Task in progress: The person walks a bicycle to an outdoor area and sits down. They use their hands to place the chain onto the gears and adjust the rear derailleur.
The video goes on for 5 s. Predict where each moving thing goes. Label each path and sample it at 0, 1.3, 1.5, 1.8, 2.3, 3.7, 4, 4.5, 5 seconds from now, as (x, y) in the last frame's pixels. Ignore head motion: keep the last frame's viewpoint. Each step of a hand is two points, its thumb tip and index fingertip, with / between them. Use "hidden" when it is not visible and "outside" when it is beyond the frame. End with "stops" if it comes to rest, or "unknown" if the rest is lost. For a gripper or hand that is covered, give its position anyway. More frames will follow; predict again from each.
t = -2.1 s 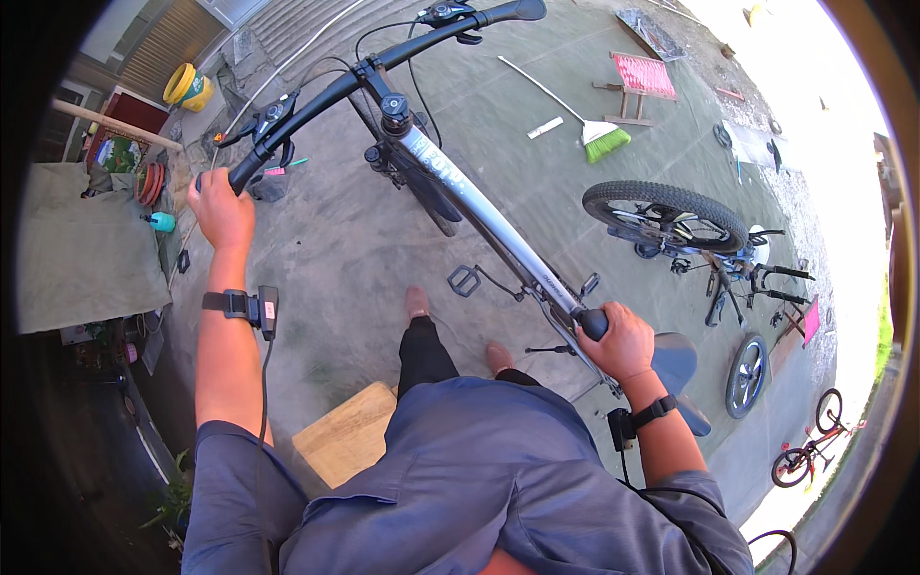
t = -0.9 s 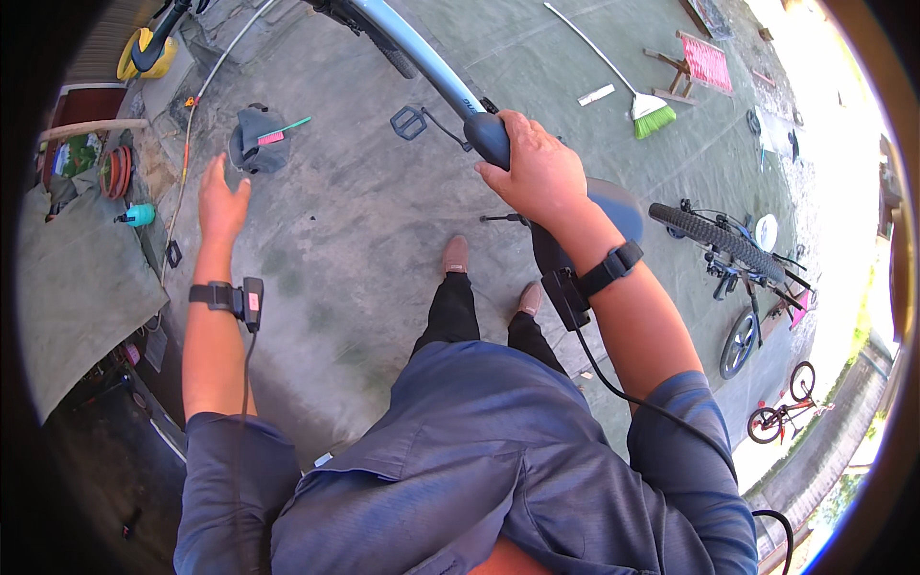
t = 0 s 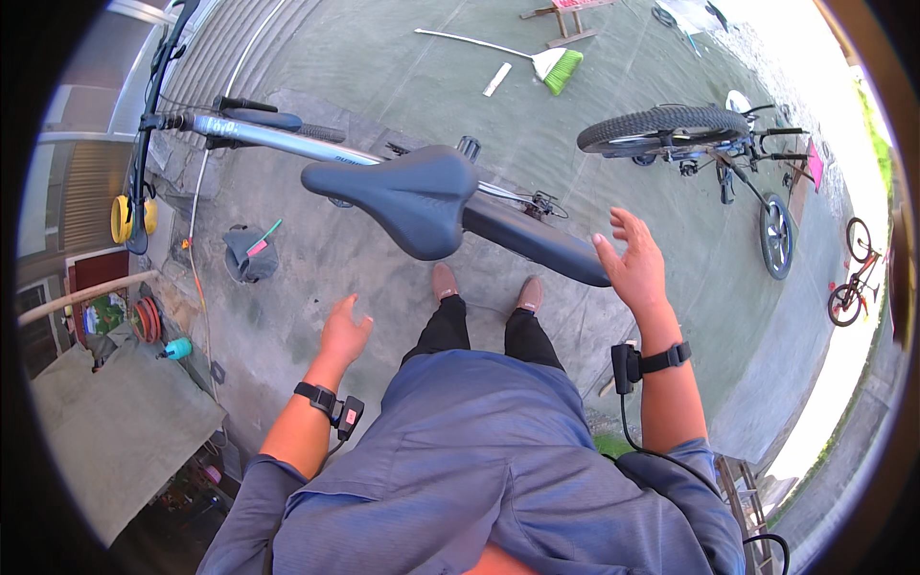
left hand: (367, 321)/(354, 299) (780, 565)/(770, 571) unknown
right hand: (598, 241)/(614, 215) (756, 432)/(758, 426) (775, 426)/(776, 421) (806, 403)/(805, 400) (839, 355)/(837, 350) (858, 191)/(856, 190) (848, 178)/(845, 179) (833, 105)/(830, 105) (803, 33)/(802, 32)

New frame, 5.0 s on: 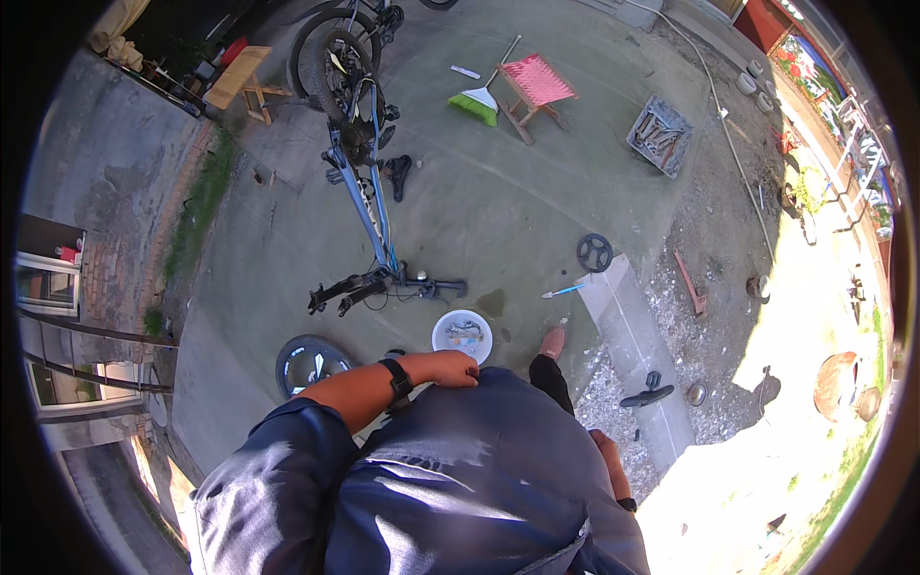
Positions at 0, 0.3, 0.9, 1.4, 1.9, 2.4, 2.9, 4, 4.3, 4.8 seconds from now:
white plastic basin of tools: (461, 336) (461, 336) (461, 336) (461, 336) (461, 336) (461, 336) (461, 336) (451, 228) (443, 230) (453, 277)
left hand: (476, 384)/(476, 376) (499, 339)/(492, 333) (471, 222)/(467, 227) (494, 219)/(498, 231) (523, 234)/(536, 242) (516, 283)/(521, 279) (495, 315)/(502, 314) (479, 252)/(479, 253) (452, 277)/(462, 273) (452, 417)/(465, 411)
right hand: (580, 441)/(583, 441) (620, 378)/(620, 376) (603, 220)/(603, 220) (557, 124)/(559, 126) (526, 108)/(527, 109) (483, 136)/(485, 137) (484, 162)/(486, 163) (437, 187)/(434, 191) (428, 191)/(430, 196) (439, 242)/(442, 243)

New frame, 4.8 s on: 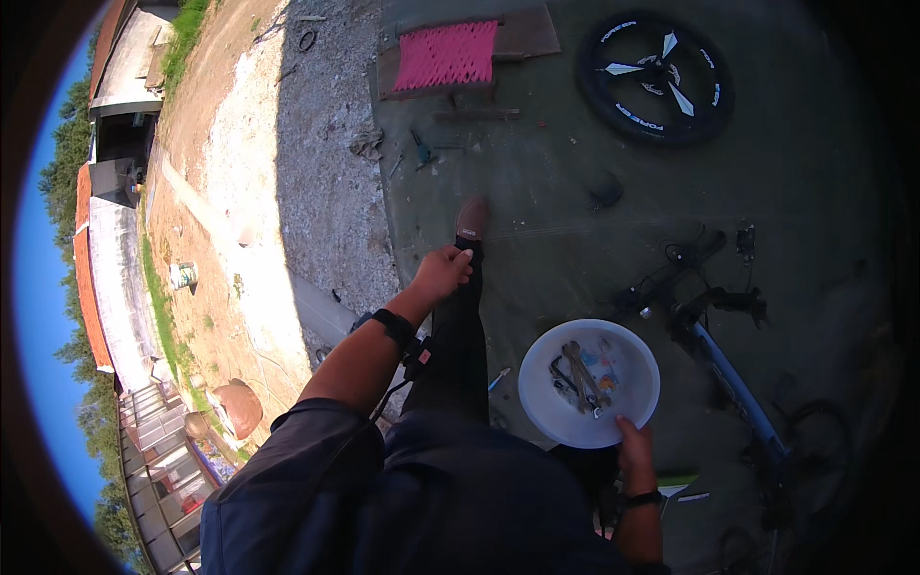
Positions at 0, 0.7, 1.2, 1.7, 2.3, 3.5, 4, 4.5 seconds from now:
white plastic basin of tools: (589, 382) (500, 191) (506, 168) (534, 229) (554, 333) (596, 541) (657, 554) (714, 546)
black folding multi-tool: (605, 191) (605, 191) (605, 191) (605, 191) (602, 203) (629, 478) (700, 473) (714, 494)
left hand: (471, 251)/(469, 263) (430, 160)/(416, 162) (429, 168)/(421, 166) (523, 185)/(523, 181) (591, 221)/(593, 221) (621, 481)/(629, 477) (696, 478)/(700, 471) (709, 503)/(713, 492)
right hand: (618, 419)/(621, 406) (558, 268)/(574, 266) (573, 232)/(588, 232) (562, 309)/(574, 306) (559, 384)/(571, 374) (574, 569)/(577, 559) outside/(638, 571) (697, 570)/(698, 559)

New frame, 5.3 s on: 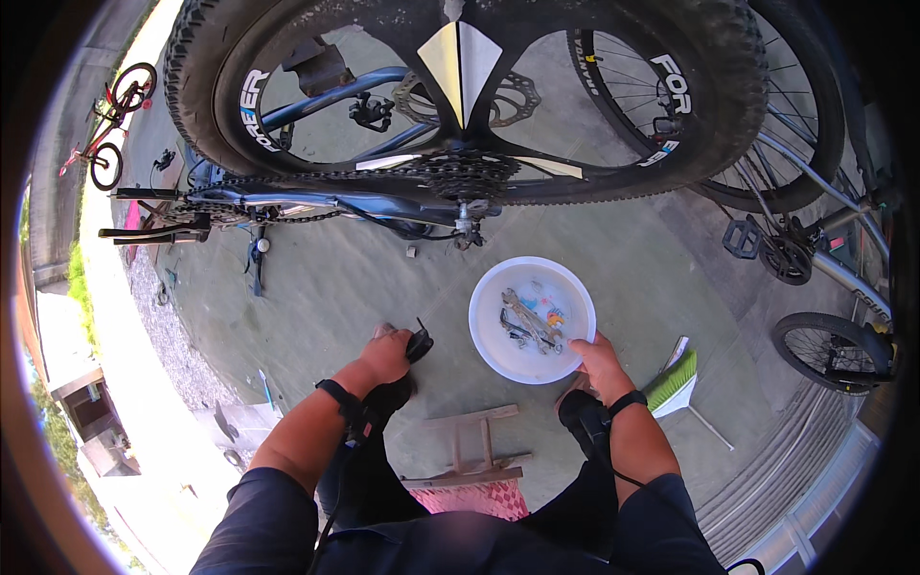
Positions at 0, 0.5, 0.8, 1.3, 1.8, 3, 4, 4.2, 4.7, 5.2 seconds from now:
white plastic basin of tools: (532, 319) (495, 298) (501, 294) (492, 305) stops
black folding multi-tool: (417, 344) (430, 328) (428, 338) (424, 353) stops
bicycle chain: (338, 198) (338, 198) (338, 198) (338, 198) (338, 198) (311, 85) (241, 87) (231, 91) (228, 84) (213, 103)
left hand: (402, 358)/(408, 345) (415, 342)/(423, 333) (425, 343)/(433, 332) (427, 377)/(434, 353) (371, 365)/(368, 344) (254, 215)/(259, 203) (243, 225)/(249, 212) (241, 226)/(248, 214) (227, 237)/(233, 227) (210, 240)/(216, 228)
right hand: (570, 341)/(570, 329) (527, 314)/(529, 306) (537, 303)/(554, 300) (590, 315)/(606, 286) (580, 348)/(595, 305) (224, 148)/(232, 136) (169, 144)/(177, 137) (165, 150)/(173, 137) (173, 146)/(181, 131) (160, 151)/(168, 138)

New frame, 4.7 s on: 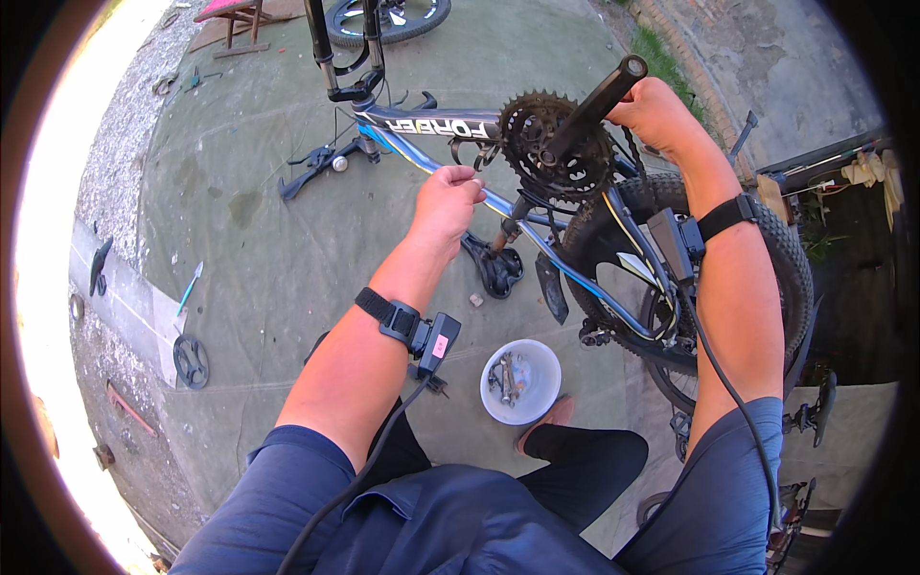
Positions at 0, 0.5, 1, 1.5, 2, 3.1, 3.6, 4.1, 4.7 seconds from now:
bicycle chain: (625, 132) (617, 128) (619, 132) (618, 135) (622, 141) (632, 160) stops
right hand: (599, 113)/(605, 114) (584, 90)/(589, 93) (600, 104)/(602, 110) (598, 109)/(601, 116) (605, 119)/(607, 124) (689, 135)/(686, 132) (660, 250)/(660, 245) (629, 314)/(628, 307) (602, 364)/(604, 357)

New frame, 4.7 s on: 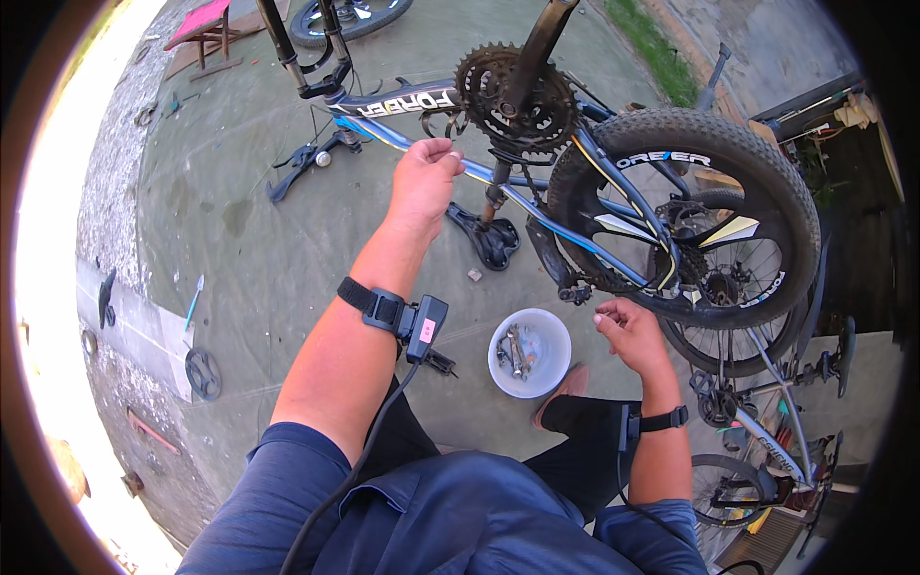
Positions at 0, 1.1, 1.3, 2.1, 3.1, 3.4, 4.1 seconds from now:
bicycle chain: (592, 112) (592, 112) (592, 105) (601, 95) (520, 21) (504, 22) (482, 59)
right hand: (597, 320)/(599, 313) (605, 114)/(598, 103) (587, 99)/(577, 94) (589, 76)/(597, 90) (527, 13)/(539, 26) (505, 7)/(519, 22) (495, 46)/(508, 54)

